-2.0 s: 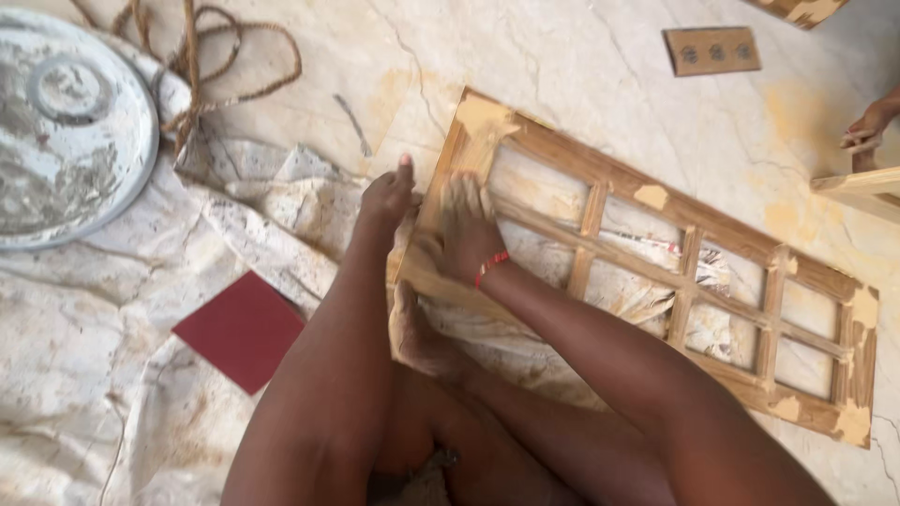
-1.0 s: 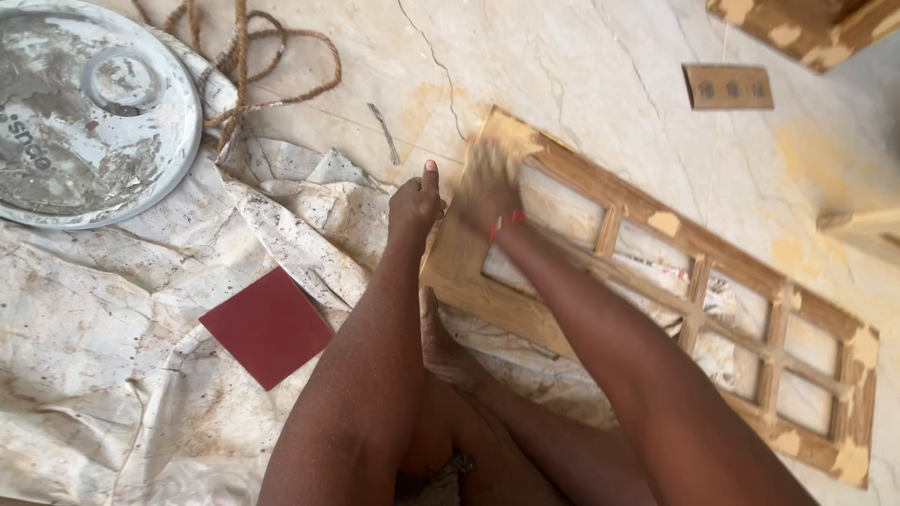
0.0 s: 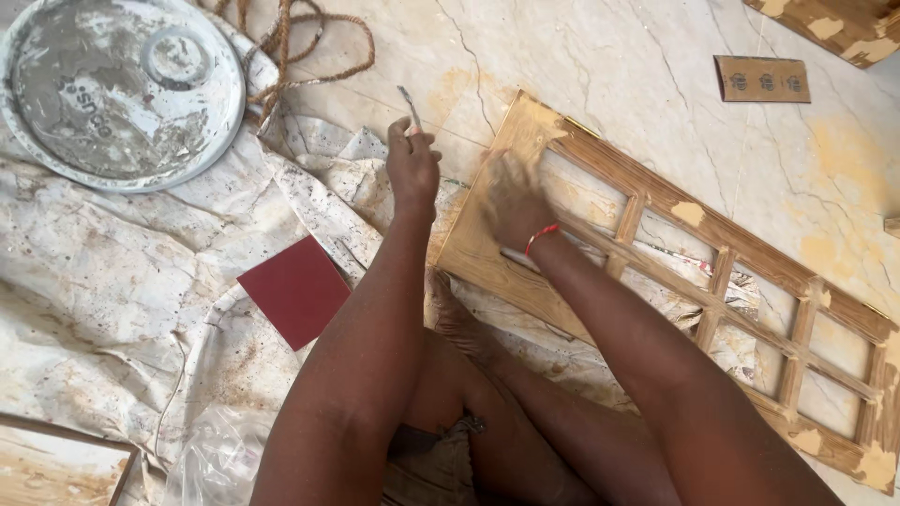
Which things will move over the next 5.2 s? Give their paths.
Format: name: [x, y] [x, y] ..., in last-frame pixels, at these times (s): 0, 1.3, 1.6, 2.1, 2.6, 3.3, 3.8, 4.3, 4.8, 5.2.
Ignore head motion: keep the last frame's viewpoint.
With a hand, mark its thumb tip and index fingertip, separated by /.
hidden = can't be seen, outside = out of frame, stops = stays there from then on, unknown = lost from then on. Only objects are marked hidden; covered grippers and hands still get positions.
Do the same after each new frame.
wooden lattice door frame: [667, 281] [682, 282] [704, 280] [695, 276] [693, 279] [700, 283] [702, 281] [703, 285] [692, 281] [685, 283]
small folded sandpaper piece: [506, 169] [542, 268] [574, 238] [519, 238] [515, 236] [520, 256] [643, 260] [676, 252] [666, 250] [645, 228]
left hand: [416, 129]/[413, 120] [491, 172]/[485, 172] [523, 177]/[519, 169] [488, 208]/[489, 189] [489, 203]/[485, 193] [491, 204]/[488, 192] [508, 215]/[495, 198] [516, 260]/[499, 179] [508, 259]/[491, 179] [507, 259]/[488, 181]
right hand: [475, 214]/[475, 171] [542, 273]/[532, 255] [584, 240]/[572, 231] [527, 258]/[519, 253] [516, 264]/[518, 223] [534, 271]/[517, 266] [638, 260]/[636, 250] [670, 250]/[671, 245] [655, 252]/[673, 254] [636, 230]/[652, 228]

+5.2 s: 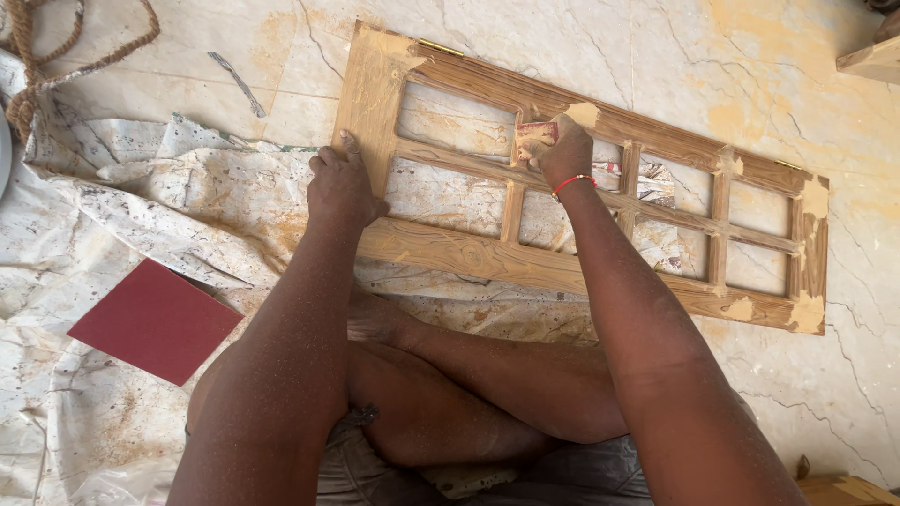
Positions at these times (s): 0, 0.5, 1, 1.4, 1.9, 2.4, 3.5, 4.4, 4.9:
small folded sandpaper piece: [534, 138] [523, 129] [522, 147] [527, 146] [559, 177] [521, 208] [451, 225] [532, 250] [537, 189]
left hand: [388, 211]/[339, 129] [389, 210]/[341, 129] [387, 209]/[338, 127] [389, 211]/[338, 128] [381, 213]/[340, 134] [386, 213]/[335, 126] [350, 177]/[348, 134] [372, 189]/[335, 125] [384, 202]/[331, 122]
right hand: [525, 142]/[542, 135] [525, 149]/[535, 131] [517, 153]/[526, 136] [518, 160]/[536, 149] [541, 186]/[554, 171] [508, 219]/[520, 211] [454, 256]/[443, 225] [541, 264]/[526, 257] [526, 202]/[541, 188]

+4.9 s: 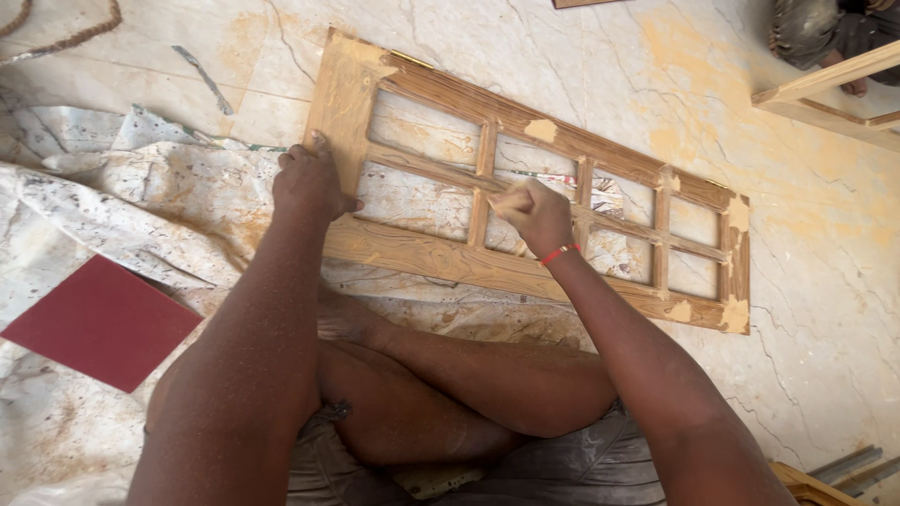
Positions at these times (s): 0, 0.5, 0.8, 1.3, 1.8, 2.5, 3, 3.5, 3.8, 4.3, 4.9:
wooden lattice door frame: [540, 200] [532, 198] [538, 195] [538, 199] [536, 207] [542, 201] [542, 203] [554, 205] [551, 208] [564, 205] [551, 206]
small folded sandpaper piece: [509, 201] [463, 175] [461, 148] [480, 172] [489, 192] [487, 201] [560, 193] [510, 211] [475, 250] [375, 248] [655, 216]
left hand: [363, 212]/[310, 132] [364, 215]/[311, 132] [364, 217]/[312, 134] [365, 216]/[313, 134] [362, 213]/[313, 130] [362, 211]/[311, 129] [357, 199]/[312, 134] [368, 203]/[320, 135] [367, 215]/[322, 136] [373, 209]/[331, 131] [372, 192]/[301, 131]
right hand: [499, 213]/[512, 200] [470, 181]/[465, 173] [446, 165]/[468, 149] [476, 192]/[489, 169] [477, 196]/[485, 186] [473, 213]/[487, 201] [565, 187]/[556, 183] [514, 219]/[505, 214] [478, 262]/[458, 243] [391, 275]/[371, 238] [669, 216]/[658, 208]

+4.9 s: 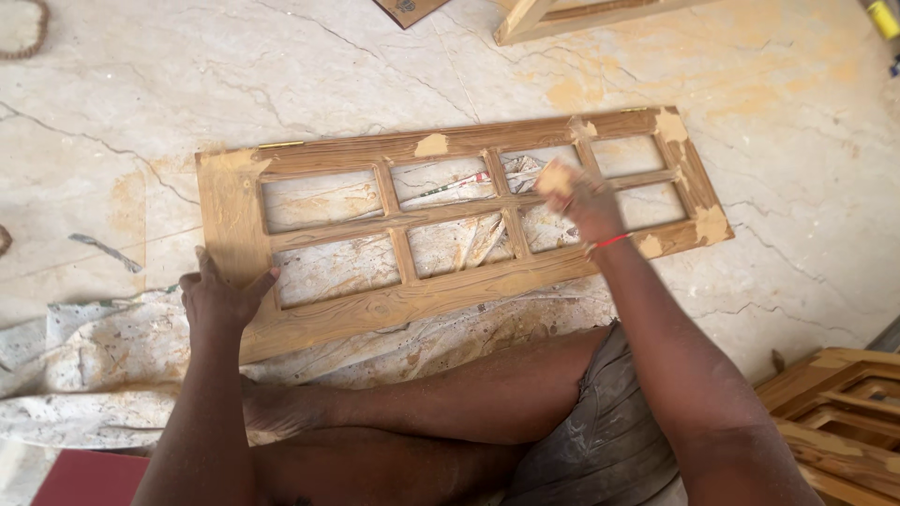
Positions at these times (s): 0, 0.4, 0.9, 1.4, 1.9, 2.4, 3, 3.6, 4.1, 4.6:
wooden lattice door frame: [461, 211] [453, 203] [443, 207] [450, 209] [451, 212] [469, 197] [470, 207] [469, 201] [467, 198] [480, 200]
small folded sandpaper piece: [557, 179] [632, 155] [641, 151] [648, 174] [628, 175] [576, 199] [581, 195] [560, 204] [543, 208] [606, 170]
left hand: [280, 278]/[197, 254] [285, 286]/[188, 279] [270, 295]/[188, 291] [282, 297]/[194, 294] [287, 295]/[194, 279] [388, 275]/[346, 252] [390, 275]/[356, 262] [388, 274]/[355, 265] [388, 271]/[354, 259] [424, 270]/[395, 246]
right hand: [568, 174]/[558, 169] [646, 153]/[641, 145] [652, 156]/[645, 151] [655, 179]/[650, 177] [633, 180]/[631, 178] [583, 195]/[581, 199] [585, 180]/[583, 185] [555, 211]/[558, 216] [554, 190]/[551, 193] [607, 168]/[601, 165]

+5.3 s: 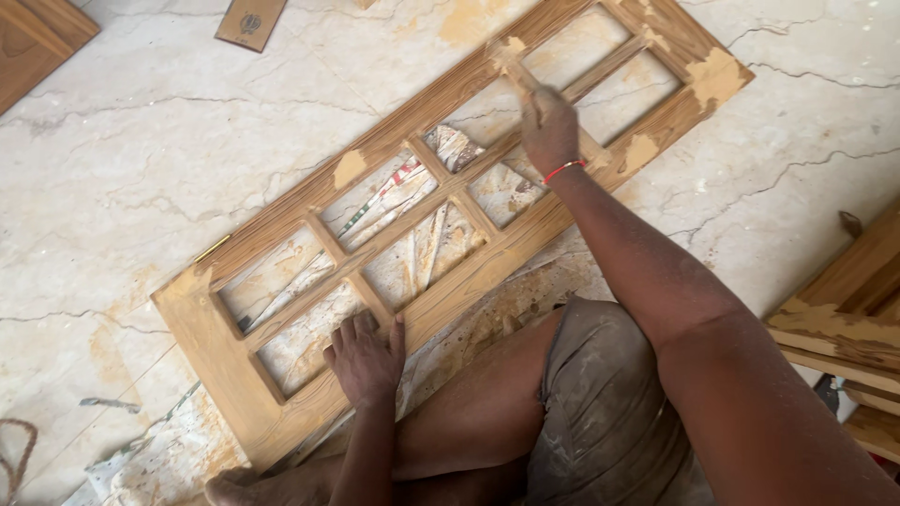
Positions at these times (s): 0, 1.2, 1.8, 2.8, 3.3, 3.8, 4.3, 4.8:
wooden lattice door frame: [411, 218] [402, 222] [393, 220] [394, 225] [398, 232] [394, 220] [395, 232] [394, 233]
small folded sandpaper piece: [529, 104] [505, 148] [515, 138] [531, 127] [533, 149] [519, 131] [469, 181] [473, 175]
left hand: [401, 315]/[363, 319] [394, 321]/[365, 331] stops
right hand: [525, 97]/[527, 99] [504, 158]/[509, 144] [515, 160]/[518, 137] [527, 140]/[525, 132] [541, 158]/[526, 131] [518, 152]/[525, 153] [479, 192]/[482, 177] [489, 180]/[467, 161]

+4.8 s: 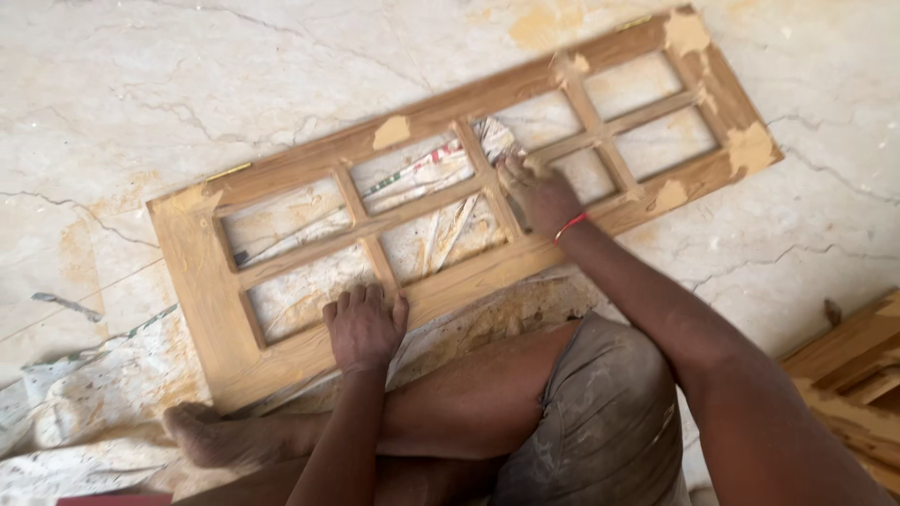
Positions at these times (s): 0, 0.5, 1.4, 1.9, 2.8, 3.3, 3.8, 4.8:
wooden lattice door frame: [435, 201] [434, 202] [449, 197] [442, 216] [372, 237] [375, 241] [379, 237] [380, 231]
small folded sandpaper piece: [510, 167] [530, 158] [515, 140] [328, 209] [237, 214] [234, 218] [232, 214] [249, 215]
left hand: [401, 290]/[378, 295] [425, 300]/[383, 290] [448, 339]/[403, 286] [283, 281]/[242, 274] [221, 286]/[181, 295] [225, 283]/[166, 292] stops
right hand: [525, 176]/[508, 152] [531, 153]/[533, 147] [517, 142]/[510, 138] [329, 217]/[340, 208] [249, 226]/[240, 208] [245, 225]/[242, 211] [226, 220]/[240, 207] [243, 216]/[252, 207]

